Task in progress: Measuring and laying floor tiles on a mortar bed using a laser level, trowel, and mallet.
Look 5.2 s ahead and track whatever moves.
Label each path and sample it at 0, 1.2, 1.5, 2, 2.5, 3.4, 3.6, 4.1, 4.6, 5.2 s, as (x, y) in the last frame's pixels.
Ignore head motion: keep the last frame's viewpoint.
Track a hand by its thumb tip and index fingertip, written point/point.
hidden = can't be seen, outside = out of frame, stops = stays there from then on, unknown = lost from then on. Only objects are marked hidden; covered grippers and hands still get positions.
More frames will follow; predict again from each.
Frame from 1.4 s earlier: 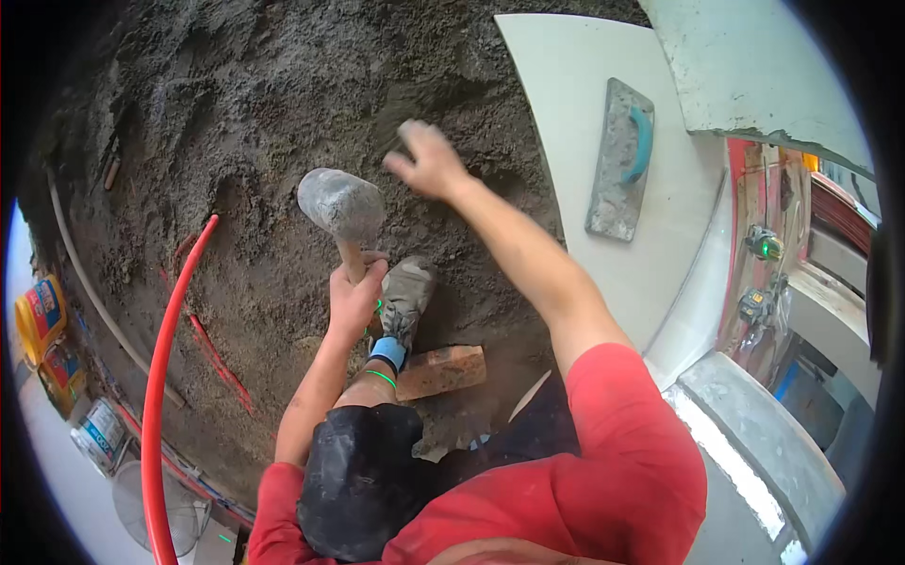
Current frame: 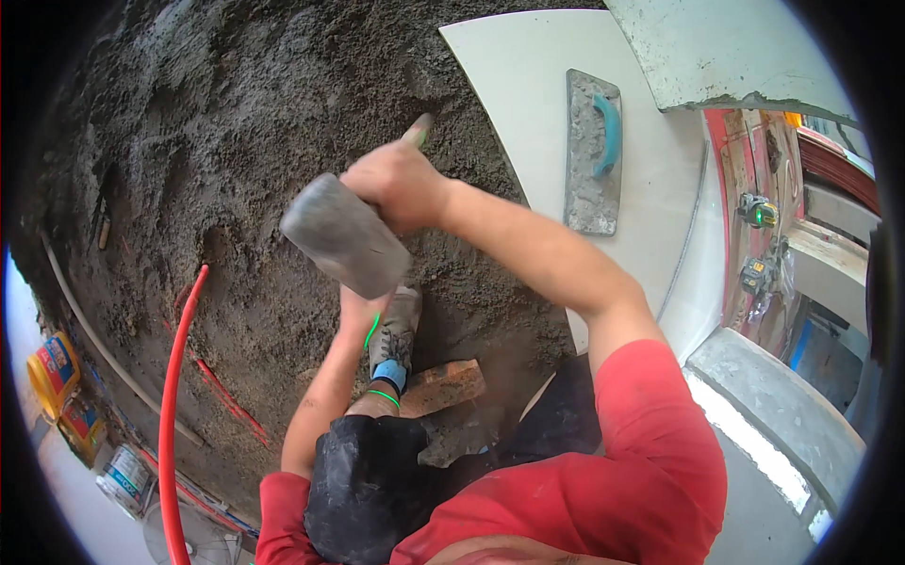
rubber mallet with wooden handle: (353, 226) (398, 55) (323, 121) (543, 276) (589, 357) (582, 283) (521, 256) (474, 127) (468, 126) (450, 127)
left hand: (398, 285)/(382, 257) (385, 321)/(382, 309) (386, 312)/(383, 301) (491, 132)/(488, 95) (502, 83)/(476, 48) (488, 259)/(482, 232) (458, 274)/(453, 253) (438, 298)/(426, 305) (437, 295)/(426, 303) (427, 300)/(418, 308)
right hand: (352, 219)/(356, 199) (390, 59)/(383, 53) (328, 133)/(326, 114) (521, 292)/(527, 280) (568, 365)/(572, 366) (557, 317)/(558, 300) (532, 298)/(536, 285) (474, 168)/(486, 176) (495, 185)/(462, 158) (467, 179)/(446, 142)

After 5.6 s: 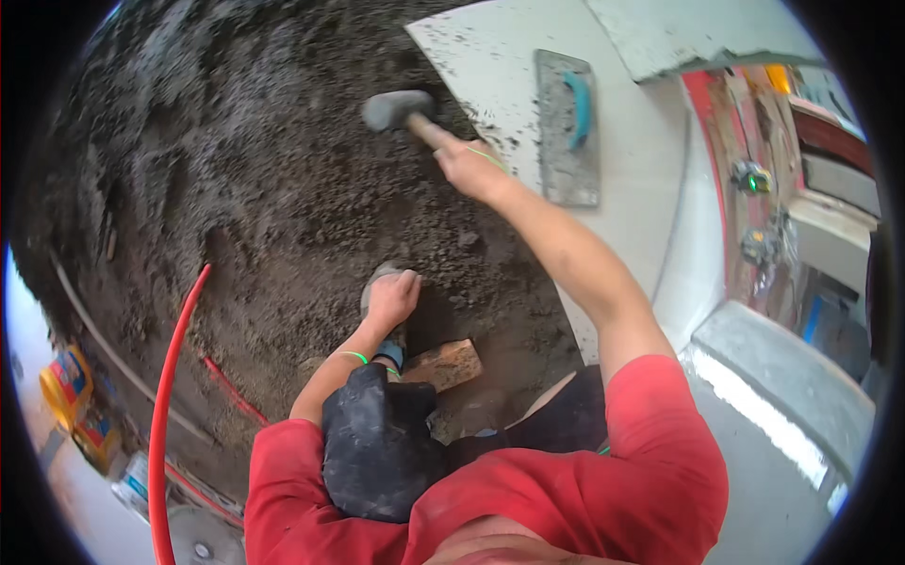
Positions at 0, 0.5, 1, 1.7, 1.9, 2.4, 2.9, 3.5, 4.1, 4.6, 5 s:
rubber mallet with wooden handle: (409, 117) (569, 262) (592, 84) (686, 236) (690, 242) (684, 231) (678, 208) (666, 288) (597, 413) (594, 412) (606, 413)
trowel with teal handle: (567, 127) (567, 127) (555, 120) (630, 250) (633, 255) (626, 247) (626, 229) (596, 205) (596, 205) (589, 183) (562, 142)
left hand: (416, 279)/(408, 287) (519, 281)/(531, 256) (536, 310)/(534, 308) (573, 218)/(585, 179) (411, 34)/(391, 5) (573, 199)/(590, 168) (489, 91)/(497, 56) (515, 275)/(517, 267) (552, 343)/(580, 316) (588, 200)/(604, 190) (634, 237)/(653, 215)
right hand: (438, 159)/(419, 125) (547, 310)/(556, 306) (567, 99)/(582, 104) (646, 250)/(654, 255) (645, 248)/(657, 255) (643, 245)/(654, 251) (644, 227)/(659, 230) (654, 285)/(660, 284) (571, 408)/(569, 411) (571, 405)/(569, 410) (578, 407)/(578, 413)

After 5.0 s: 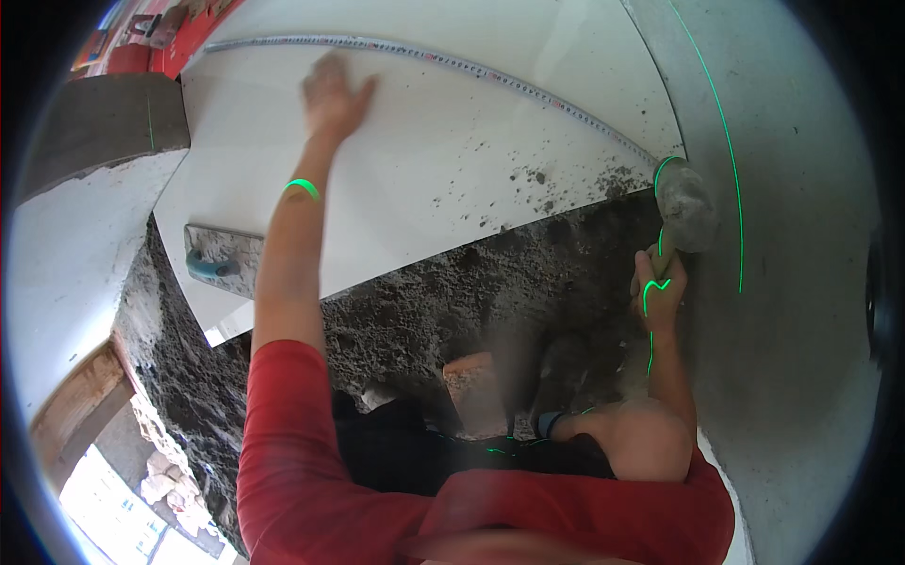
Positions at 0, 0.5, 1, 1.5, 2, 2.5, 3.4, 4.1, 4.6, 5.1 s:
rubber mallet with wooden handle: (680, 215) (603, 263) (508, 321) stops
measuring tape strip: (452, 62) (452, 62) (452, 62) (503, 94) (862, 356) hidden hidden hidden hidden hidden
left hand: (384, 87)/(347, 59) (500, 322)/(497, 313) (503, 256)/(501, 214) (328, 299)/(316, 293) (313, 287)/(306, 244) (314, 295)/(299, 237) (313, 290)/(308, 245) (341, 220)/(319, 188) (338, 194)/(315, 165) (336, 192)/(315, 164)
right hand: (642, 257)/(650, 264) (612, 305)/(622, 288) (533, 129)/(545, 94) (590, 169)/(598, 181) (854, 267)/(852, 262) (836, 189)/(837, 188) (838, 183)/(840, 184) unknown

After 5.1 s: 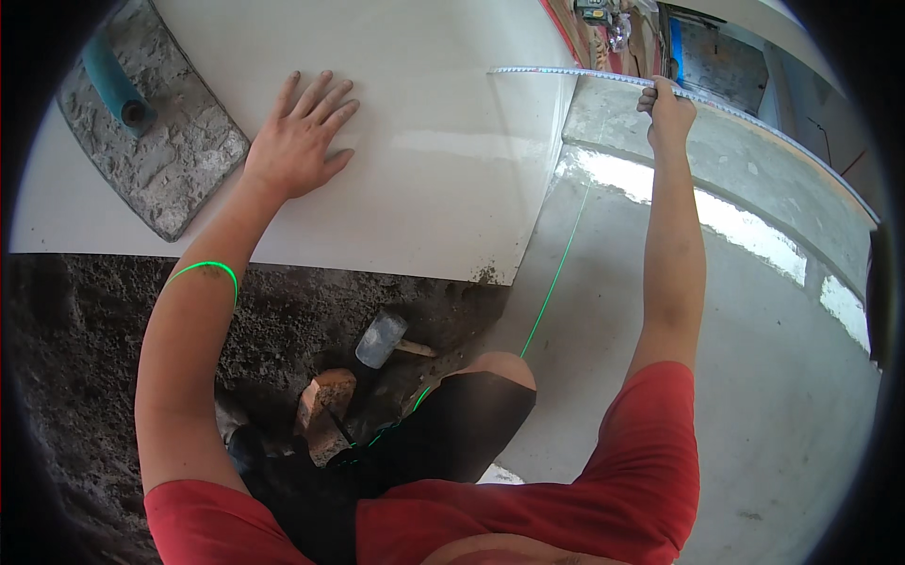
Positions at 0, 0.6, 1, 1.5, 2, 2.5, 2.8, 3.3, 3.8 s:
measuring tape strip: (707, 100) (705, 97) (704, 104) (684, 125) (668, 139) (686, 44) stops
left hand: (346, 149)/(352, 101) (345, 147)/(351, 100) (350, 55)/(344, 12) outside stops
right hand: (655, 80)/(650, 81) (654, 77)/(650, 78) (651, 86)/(645, 84) (648, 101)/(643, 98) (650, 105)/(644, 105) (682, 75)/(676, 75) (669, 54)/(664, 54) stops

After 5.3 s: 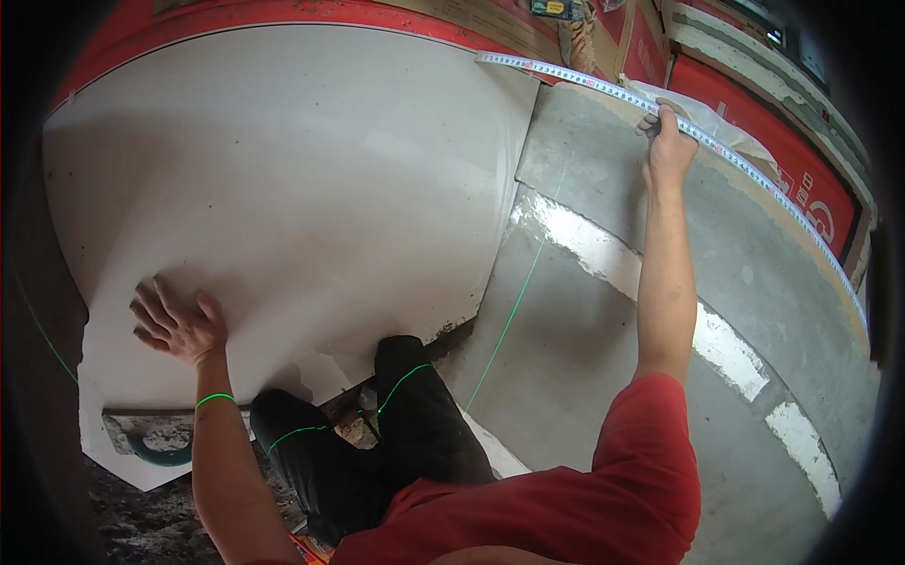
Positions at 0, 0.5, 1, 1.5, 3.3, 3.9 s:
measuring tape strip: (710, 141) (416, 140) (259, 228) (259, 228) (149, 227) hidden
yellow and grey laser level: hidden outside outside (455, 19) (490, 207) (490, 207)
left hand: (199, 287)/(155, 276) (203, 289)/(157, 275) (201, 286)/(155, 274) (196, 287)/(151, 277) (415, 350)/(401, 341) unknown
right hand: (664, 107)/(656, 102) (448, 269)/(452, 262) unknown

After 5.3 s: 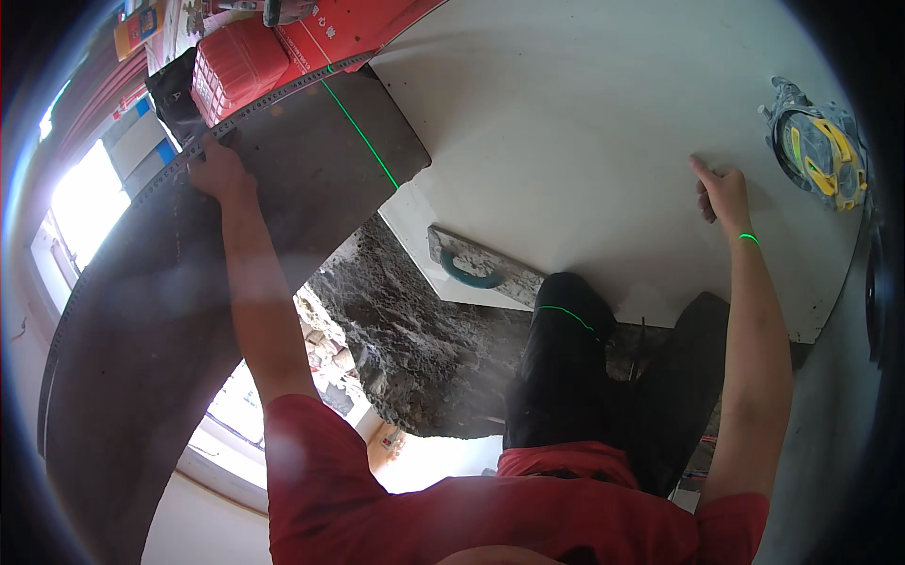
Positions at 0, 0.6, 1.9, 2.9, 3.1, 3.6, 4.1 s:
measuring tape strip: (181, 160) (179, 164) (346, 392) (373, 387) (375, 387) (371, 389) (287, 318)
left hand: (210, 136)/(216, 132) (207, 138)/(210, 138) (352, 390)/(347, 378) (383, 374)/(389, 371) (384, 374)/(390, 371) (383, 372)/(388, 369) (303, 314)/(303, 308)
right hand: (692, 159)/(707, 192) (691, 159)/(707, 194) (678, 175)/(698, 195) (655, 220)/(680, 227) (656, 220)/(680, 227) (656, 221)/(680, 228) (650, 226)/(673, 238)

